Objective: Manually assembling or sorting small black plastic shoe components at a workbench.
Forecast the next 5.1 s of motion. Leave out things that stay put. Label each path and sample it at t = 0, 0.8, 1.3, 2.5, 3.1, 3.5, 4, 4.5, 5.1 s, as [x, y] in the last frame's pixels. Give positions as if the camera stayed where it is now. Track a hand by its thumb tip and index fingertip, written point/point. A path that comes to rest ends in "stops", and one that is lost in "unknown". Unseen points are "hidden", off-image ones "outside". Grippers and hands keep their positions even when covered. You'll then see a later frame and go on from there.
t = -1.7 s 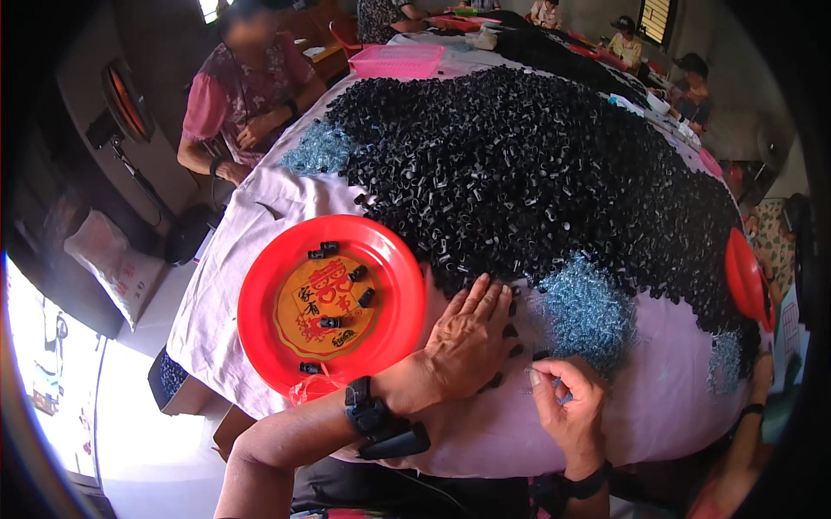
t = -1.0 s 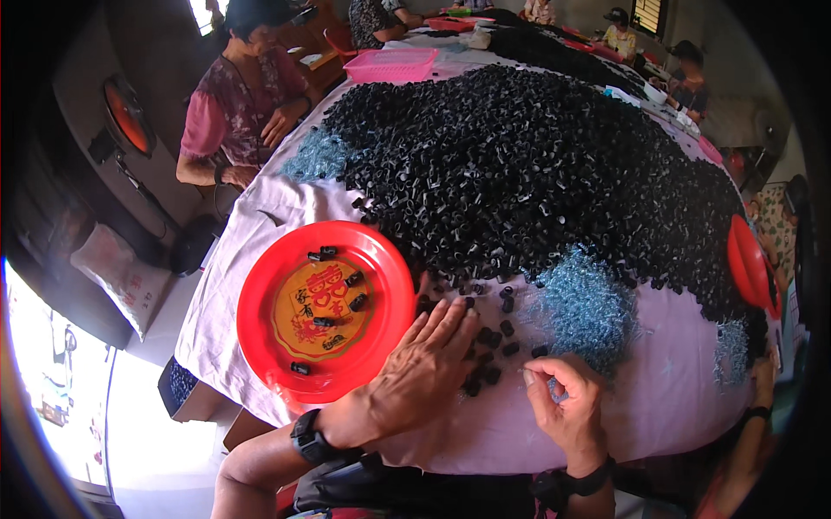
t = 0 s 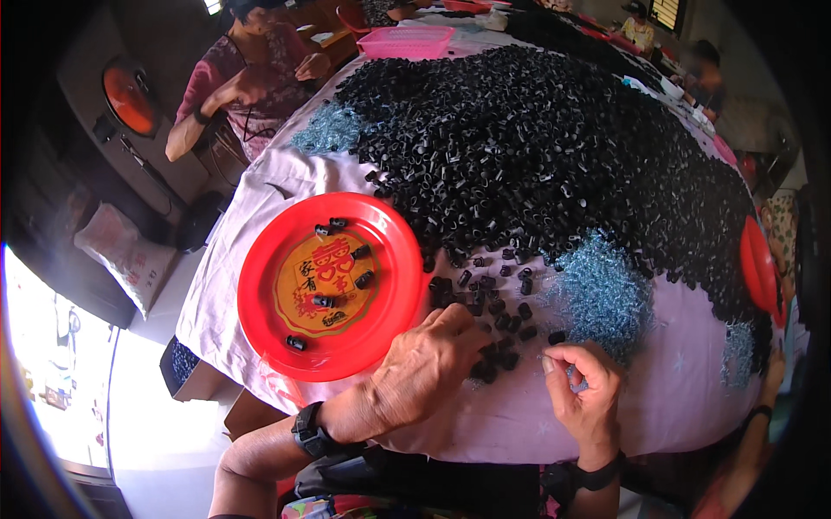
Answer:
black plastic cord-lock barrel: hidden hidden [503, 368] [473, 388] [470, 387] [474, 381] [479, 390] [480, 389] [476, 395]
black plastic plunger: hidden hidden hidden hidden [499, 288] [499, 370] [496, 387] [493, 388] [493, 395]
left hand: [470, 358]/[489, 334] [488, 366]/[495, 347] [493, 377]/[497, 363] [479, 395]/[493, 390] [476, 391]/[491, 386] [475, 387]/[493, 378] [480, 392]/[497, 388] [483, 394]/[495, 384] [485, 402]/[495, 394]
right hand: [548, 363]/[552, 355] [548, 364]/[550, 355] [543, 369]/[546, 358] [526, 306]/[519, 290] [504, 294]/[511, 288] [506, 373]/[509, 361] [506, 394]/[504, 378] [506, 396]/[499, 383] [508, 401]/[498, 390]

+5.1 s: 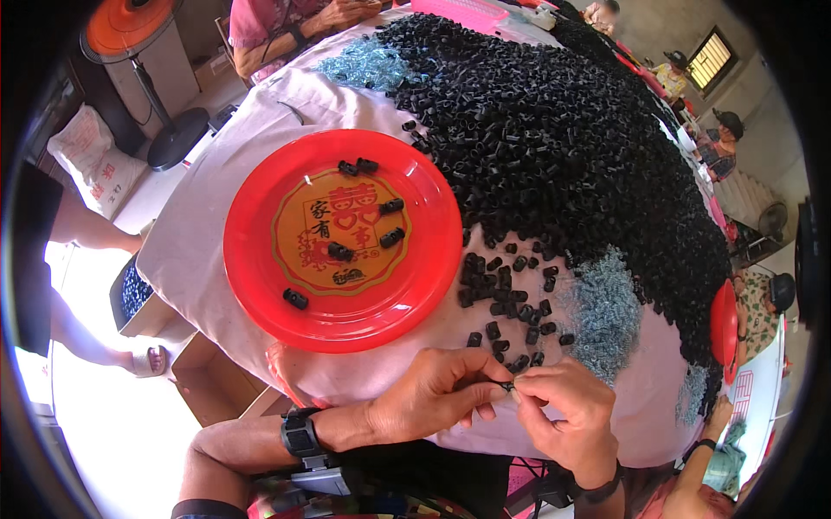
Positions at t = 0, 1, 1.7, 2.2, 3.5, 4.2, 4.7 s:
black plastic cord-lock barrel: [505, 387] [513, 373] [513, 380] [510, 379] [404, 239] stops
left hand: [498, 392]/[505, 385] [508, 380]/[509, 381] [507, 391]/[520, 395] [508, 385]/[519, 396] [493, 393]/[495, 407] [483, 390]/[503, 370] [480, 373]/[496, 355]
right hand: [521, 395]/[522, 383] [505, 397]/[521, 361] [509, 392]/[517, 355] [506, 390]/[512, 355] [435, 287]/[431, 215] [551, 332]/[547, 320] [550, 345]/[547, 334]

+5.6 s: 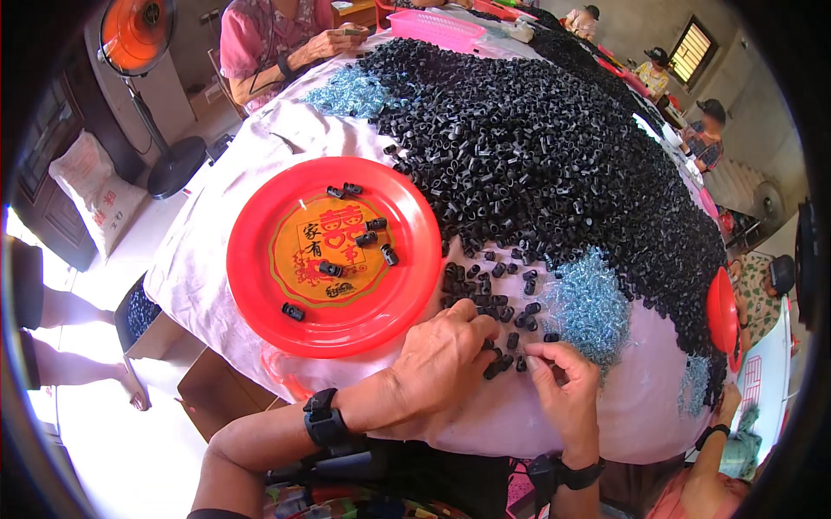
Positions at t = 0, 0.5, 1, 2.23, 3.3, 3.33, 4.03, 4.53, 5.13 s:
black plastic cord-lock barrel: hidden [495, 351] [500, 377] [508, 383] [513, 395] [511, 395] [499, 400] [497, 402] [474, 385]
small metal spring: [525, 356] [528, 359] [517, 376] [521, 386] [523, 392] [522, 392] hidden hidden hidden
left hand: [486, 356]/[494, 330] [489, 353]/[494, 335] [491, 384]/[508, 362] [500, 396]/[520, 380] [500, 400]/[524, 384] [500, 402]/[524, 384] [485, 405]/[507, 388] [483, 403]/[504, 391] [466, 387]/[483, 379]
right hand: [531, 359]/[528, 347] [533, 365]/[534, 357] [521, 380]/[522, 369] [523, 391]/[524, 380] [525, 393]/[529, 383] [524, 393]/[528, 383] [504, 412]/[504, 388] [507, 407]/[501, 387] [551, 357]/[547, 340]

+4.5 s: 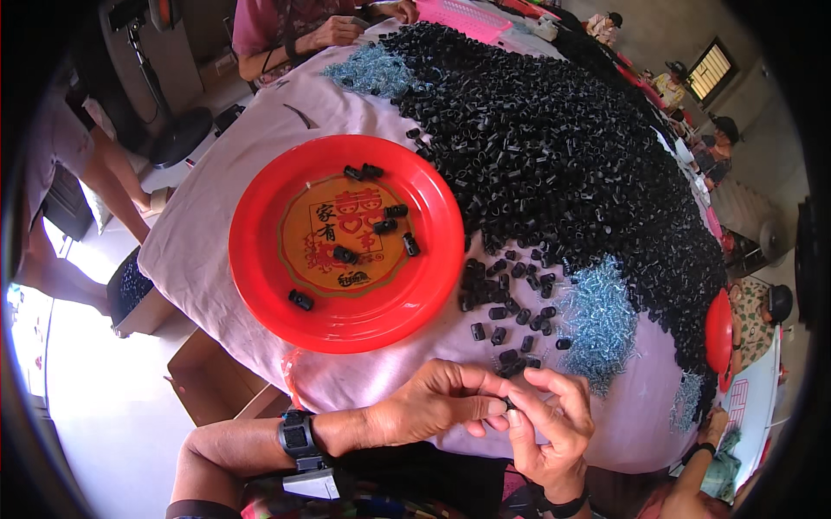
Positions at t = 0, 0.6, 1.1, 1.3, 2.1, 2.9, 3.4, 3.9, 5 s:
black plastic cord-lock barrel: [506, 405] [485, 387] stops
black plastic plunger: hidden hidden hidden hidden hidden [493, 299] [503, 380] stops
left hand: [494, 406]/[513, 394] [478, 388]/[493, 381] [479, 386]/[492, 383] [481, 390]/[493, 385] [482, 393]/[497, 390] [482, 394]/[497, 390] [483, 386]/[497, 383] [487, 387]/[498, 384] [483, 392]/[501, 376]
right hand: [517, 411]/[515, 391] [561, 362]/[558, 345] [547, 352]/[548, 335] [546, 329]/[547, 315] [503, 304]/[513, 291] [499, 306]/[496, 291] [509, 384]/[505, 366] [508, 389]/[505, 372] [511, 387]/[511, 375]

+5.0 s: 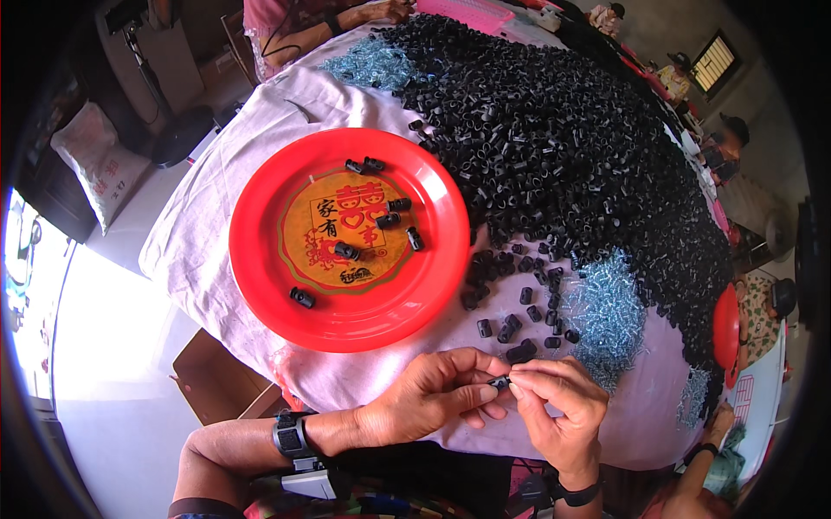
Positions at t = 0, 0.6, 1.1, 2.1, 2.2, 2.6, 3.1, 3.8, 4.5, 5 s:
black plastic cord-lock barrel: [497, 384] [499, 384] [500, 391] [502, 401] [501, 400] [501, 393] hidden hidden [509, 391] [527, 389]
black plastic plunger: [506, 381] [508, 382] [506, 391] [509, 399] [509, 398] [508, 393] hidden hidden hidden hidden
left hand: [489, 390]/[508, 374] [492, 391]/[507, 379] [496, 394]/[504, 387] [494, 406]/[499, 403] [495, 406]/[498, 403] [501, 402]/[497, 391] [508, 393]/[507, 392] [509, 391]/[521, 388] [502, 389]/[516, 401] [486, 371]/[511, 378]
right hand: [518, 385]/[518, 373] [518, 387]/[518, 376] [517, 395]/[517, 384] [517, 403]/[518, 393] [515, 403]/[518, 392] [512, 402]/[516, 385] [507, 404]/[518, 376] [502, 403]/[520, 368] [498, 398]/[507, 366] [506, 390]/[529, 361]

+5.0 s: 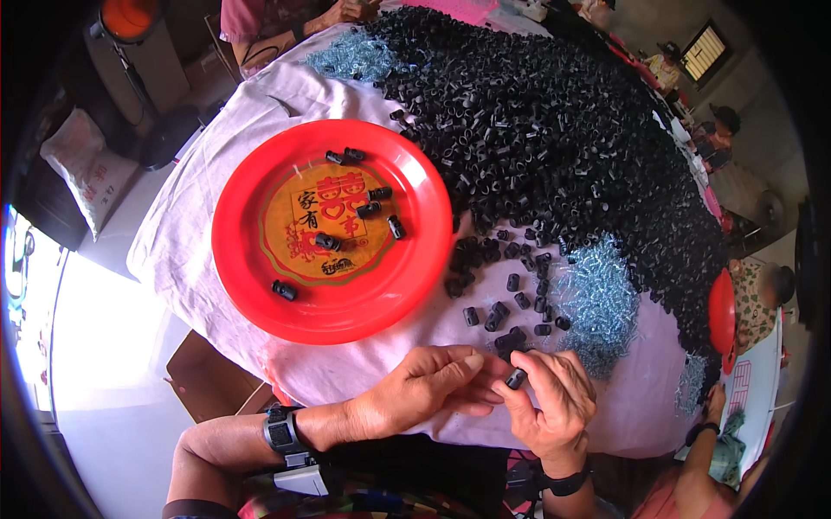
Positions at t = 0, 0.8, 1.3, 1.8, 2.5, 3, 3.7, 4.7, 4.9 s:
black plastic cord-lock barrel: [517, 379] [363, 281] stops
left hand: [474, 361]/[501, 368] [499, 421]/[517, 407] [445, 377]/[455, 360] [460, 370]/[485, 334] [476, 292]/[504, 265] [470, 285]/[479, 282] [482, 316]/[496, 296] [498, 356]/[514, 345] [497, 363]/[515, 350]
right hand: [495, 380]/[517, 350] [424, 290]/[412, 204] [537, 318]/[536, 310] [515, 337]/[515, 329] [552, 329]/[549, 322] [549, 332]/[546, 326] [545, 337]/[545, 330] [520, 370]/[525, 355] [527, 367]/[529, 349]

